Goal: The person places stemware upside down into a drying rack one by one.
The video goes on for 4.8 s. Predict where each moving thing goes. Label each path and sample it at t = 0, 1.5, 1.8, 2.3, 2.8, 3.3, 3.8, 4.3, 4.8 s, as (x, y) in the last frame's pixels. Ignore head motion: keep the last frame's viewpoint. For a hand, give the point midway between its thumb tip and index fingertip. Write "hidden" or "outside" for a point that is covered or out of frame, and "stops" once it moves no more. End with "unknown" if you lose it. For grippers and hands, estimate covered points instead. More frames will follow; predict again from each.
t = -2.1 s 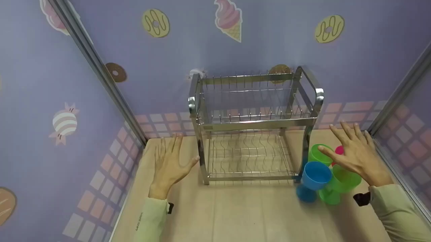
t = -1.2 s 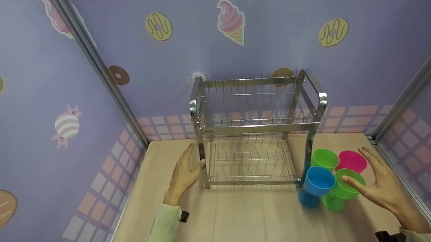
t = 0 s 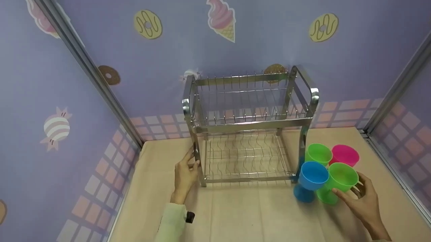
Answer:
green plastic goblet: (339, 182) (349, 175) (346, 169) (318, 162) (295, 161) (280, 166) (273, 167) (268, 167) (266, 163)
left hand: (194, 151) (193, 150) (193, 147) (207, 150) (226, 157) (244, 162) (251, 164) (247, 163) (243, 162)
right hand: (341, 177) (345, 173) (342, 168) (314, 162) (290, 161) (273, 165) (265, 166) (265, 168) (273, 174)

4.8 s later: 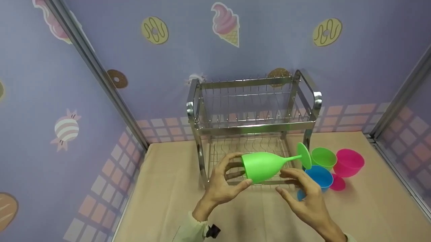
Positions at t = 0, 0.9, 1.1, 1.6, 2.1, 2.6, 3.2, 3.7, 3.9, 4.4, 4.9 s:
green plastic goblet: (268, 165) (271, 165) (271, 164) (276, 158) (284, 138) (286, 101) (285, 77) (286, 83) (286, 87) stops
left hand: (245, 165) (248, 165) (248, 165) (241, 162) (205, 160) (197, 155) stops
right hand: (276, 177) (274, 160) (274, 159) (279, 152) (286, 131) (285, 97) (281, 73) (282, 77) (282, 81) stops

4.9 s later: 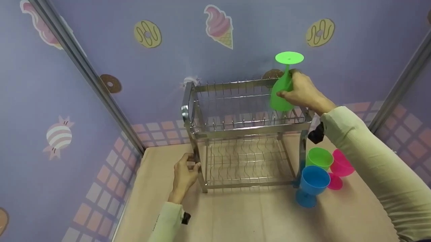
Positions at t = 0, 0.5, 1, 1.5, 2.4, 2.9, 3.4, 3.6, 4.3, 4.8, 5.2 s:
blue plastic goblet: (312, 185) (312, 185) (312, 185) (312, 185) (312, 185) (312, 184) (312, 184) (312, 185) (307, 185) (298, 184) (289, 185)
left hand: (196, 157) (196, 157) (197, 158) (196, 157) (196, 157) (196, 158) (196, 158) (196, 158) (198, 161) (221, 172) (236, 175)
right hand: (279, 83) (288, 81) (309, 101) (320, 145) (320, 177) (311, 181) (309, 181) (308, 182) (304, 183) (296, 181) (284, 182)

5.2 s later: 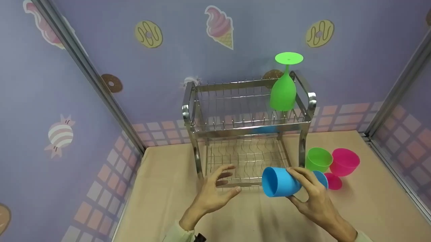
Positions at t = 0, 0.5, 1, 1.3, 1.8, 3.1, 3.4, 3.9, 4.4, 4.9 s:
blue plastic goblet: (287, 182) (276, 183) (272, 184) (271, 185) (267, 177) (273, 151) (270, 133) (260, 94) (254, 83) (256, 87)
left hand: (235, 174) (250, 179) (253, 180) (251, 181) (246, 178) (217, 162) (199, 159) (192, 156) (196, 156) (196, 157)
right hand: (284, 182) (272, 183) (268, 184) (269, 185) (275, 184) (279, 144) (273, 127) (259, 87) (252, 76) (254, 80)

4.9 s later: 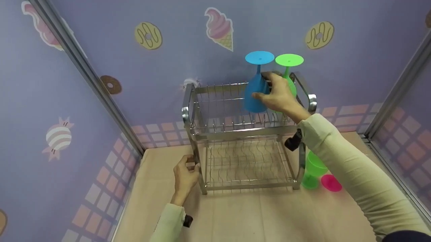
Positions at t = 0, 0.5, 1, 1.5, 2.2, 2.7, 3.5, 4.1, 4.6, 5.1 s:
pink plastic goblet: (331, 182) (331, 182) (331, 182) (331, 182) (331, 182) (331, 182) (331, 182) (331, 182) (331, 182) (345, 174)
right hand: (254, 82) (253, 85) (253, 86) (253, 86) (265, 88) (299, 91) (348, 128) (354, 158) (344, 168) (336, 169)

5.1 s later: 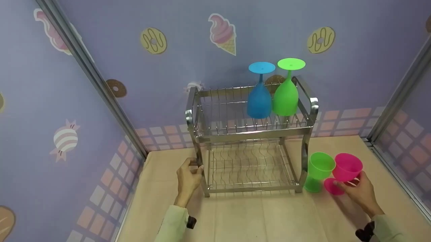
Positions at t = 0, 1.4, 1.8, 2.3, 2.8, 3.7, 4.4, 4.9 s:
pink plastic goblet: (345, 171) (371, 158) hidden (322, 166) (299, 173) (277, 181) (274, 183) (268, 178)
left hand: (199, 162) (200, 162) (208, 164) (224, 169) (240, 175) (253, 176) (252, 178) (245, 176)
right hand: (339, 172) (356, 158) (342, 160) (316, 166) (297, 172) (274, 178) (271, 180) (277, 187)

